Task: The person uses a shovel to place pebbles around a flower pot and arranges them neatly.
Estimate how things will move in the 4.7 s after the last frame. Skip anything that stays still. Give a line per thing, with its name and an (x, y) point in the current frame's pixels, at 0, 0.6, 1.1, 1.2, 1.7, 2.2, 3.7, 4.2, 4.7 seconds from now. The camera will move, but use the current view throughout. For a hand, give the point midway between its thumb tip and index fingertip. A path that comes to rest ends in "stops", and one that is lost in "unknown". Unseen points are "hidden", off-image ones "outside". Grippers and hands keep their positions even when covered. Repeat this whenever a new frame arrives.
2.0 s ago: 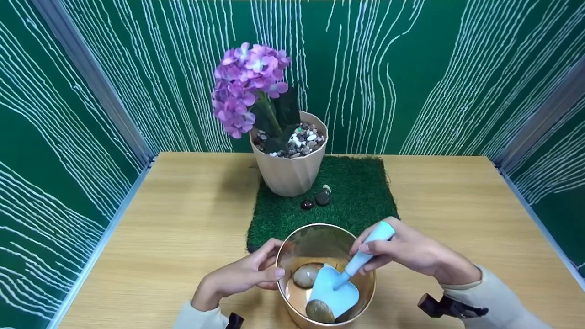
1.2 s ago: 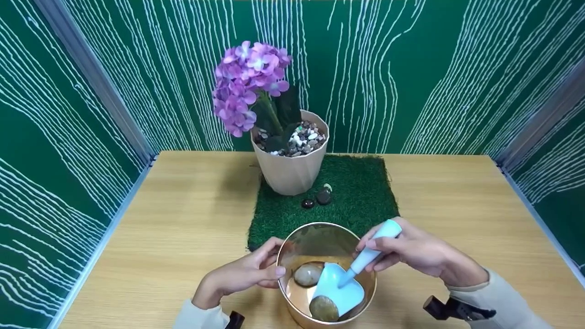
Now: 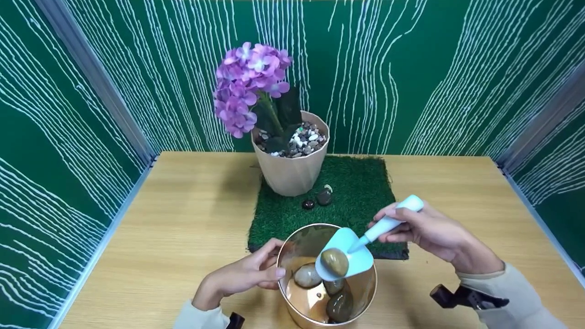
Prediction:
light blue garden shovel: (363, 241) (369, 214) (376, 197) (376, 195) (377, 189) (373, 188) (360, 184) (365, 178) (375, 179)
tan oval pebble: (335, 262) (338, 227) (344, 202) (345, 199) (346, 188) (344, 183) (331, 178) stops
right hand: (393, 214) (401, 191) (408, 178) (409, 177) (406, 177) (402, 178) (382, 177) (383, 172) (399, 172)

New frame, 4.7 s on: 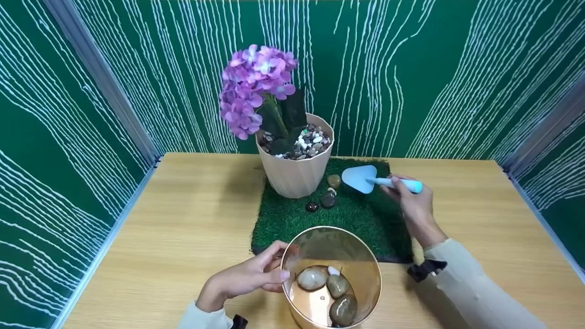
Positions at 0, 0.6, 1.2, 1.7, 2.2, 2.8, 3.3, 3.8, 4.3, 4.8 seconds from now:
light blue garden shovel: (379, 182) (390, 189) (391, 202) (380, 229) (364, 257) (354, 274) (349, 289) stops
right hand: (404, 175) (423, 179) (424, 191) (409, 215) (381, 249) (363, 273) (355, 297) (348, 305) (349, 301) (356, 298)

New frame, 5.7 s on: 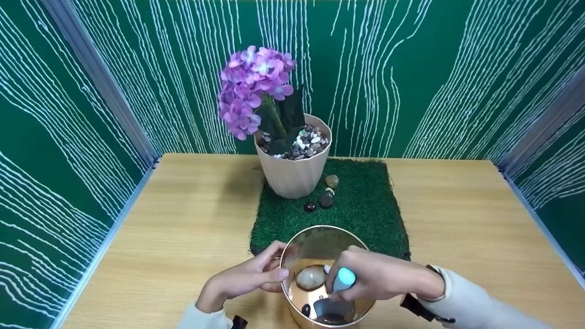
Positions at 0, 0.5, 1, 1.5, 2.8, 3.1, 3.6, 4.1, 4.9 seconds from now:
light blue garden shovel: (339, 289) (335, 287) (333, 287) (334, 282) (344, 275) (344, 275) (344, 275) (346, 273) (351, 269)
large glossy brown pebble: (331, 320) (325, 320) (326, 319) (323, 316) (321, 310) (321, 310) (317, 309) (317, 306) (319, 297)
right hand: (344, 297) (340, 292) (338, 287) (339, 275) (362, 252) (361, 253) (365, 251) (368, 249) (376, 242)

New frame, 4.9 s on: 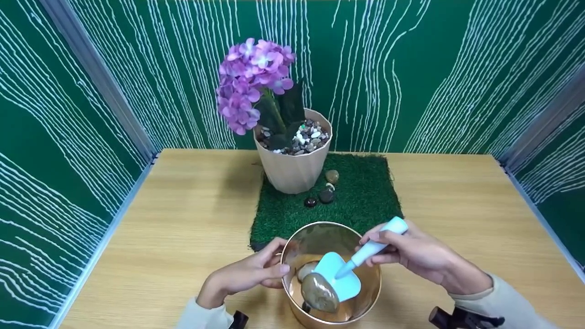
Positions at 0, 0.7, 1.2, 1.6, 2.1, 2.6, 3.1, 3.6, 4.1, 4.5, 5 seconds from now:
light blue garden shovel: (352, 264) (376, 225) (383, 207) (393, 192) (395, 184) (387, 178) (379, 171) (371, 169) (365, 165) (362, 159) (369, 160)
large glossy brown pebble: (320, 292) (338, 246) (346, 220) (355, 198) (357, 186) (352, 177) (347, 166) (342, 161) (334, 162) stops
right hand: (377, 237) (404, 204) (414, 187) (421, 175) (421, 171) (412, 167) (402, 164) (392, 164) (383, 159) (377, 155) (384, 155)

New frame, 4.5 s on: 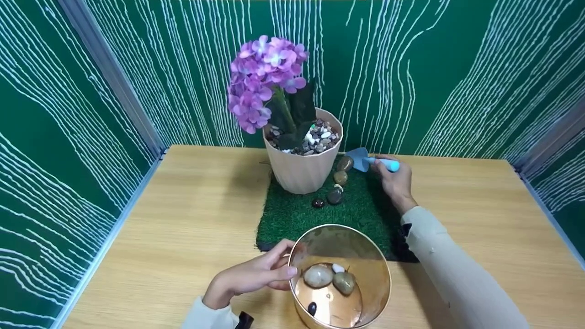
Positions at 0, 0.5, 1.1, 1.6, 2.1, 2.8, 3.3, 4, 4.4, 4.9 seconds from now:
light blue garden shovel: (372, 161) (379, 162) (401, 178) (407, 189) (406, 201) (376, 238) (347, 266) (330, 283) (334, 292) (343, 291)
right hand: (388, 157) (396, 158) (432, 171) (441, 179) (441, 189) (402, 225) (357, 262) (335, 285) (336, 291) (347, 291)

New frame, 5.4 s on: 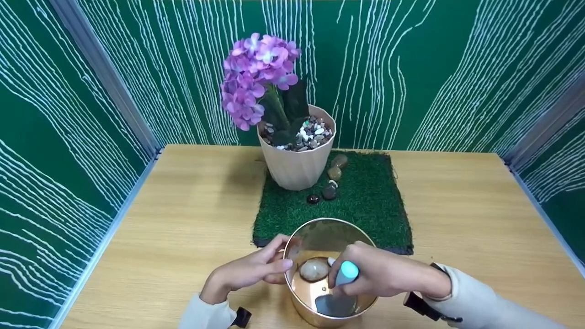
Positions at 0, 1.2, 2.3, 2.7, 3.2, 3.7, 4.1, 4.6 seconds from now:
light blue garden shovel: (341, 287) (354, 265) (383, 211) (388, 192) (364, 197) (346, 199) (334, 202) (328, 202)
small glossy black pebble: hidden (323, 310) (340, 231) (346, 203) (341, 200) (326, 202) (315, 205) (309, 204)
right hand: (346, 291) (377, 239) (413, 190) (419, 174) (391, 184) (371, 187) (358, 189) (351, 190)

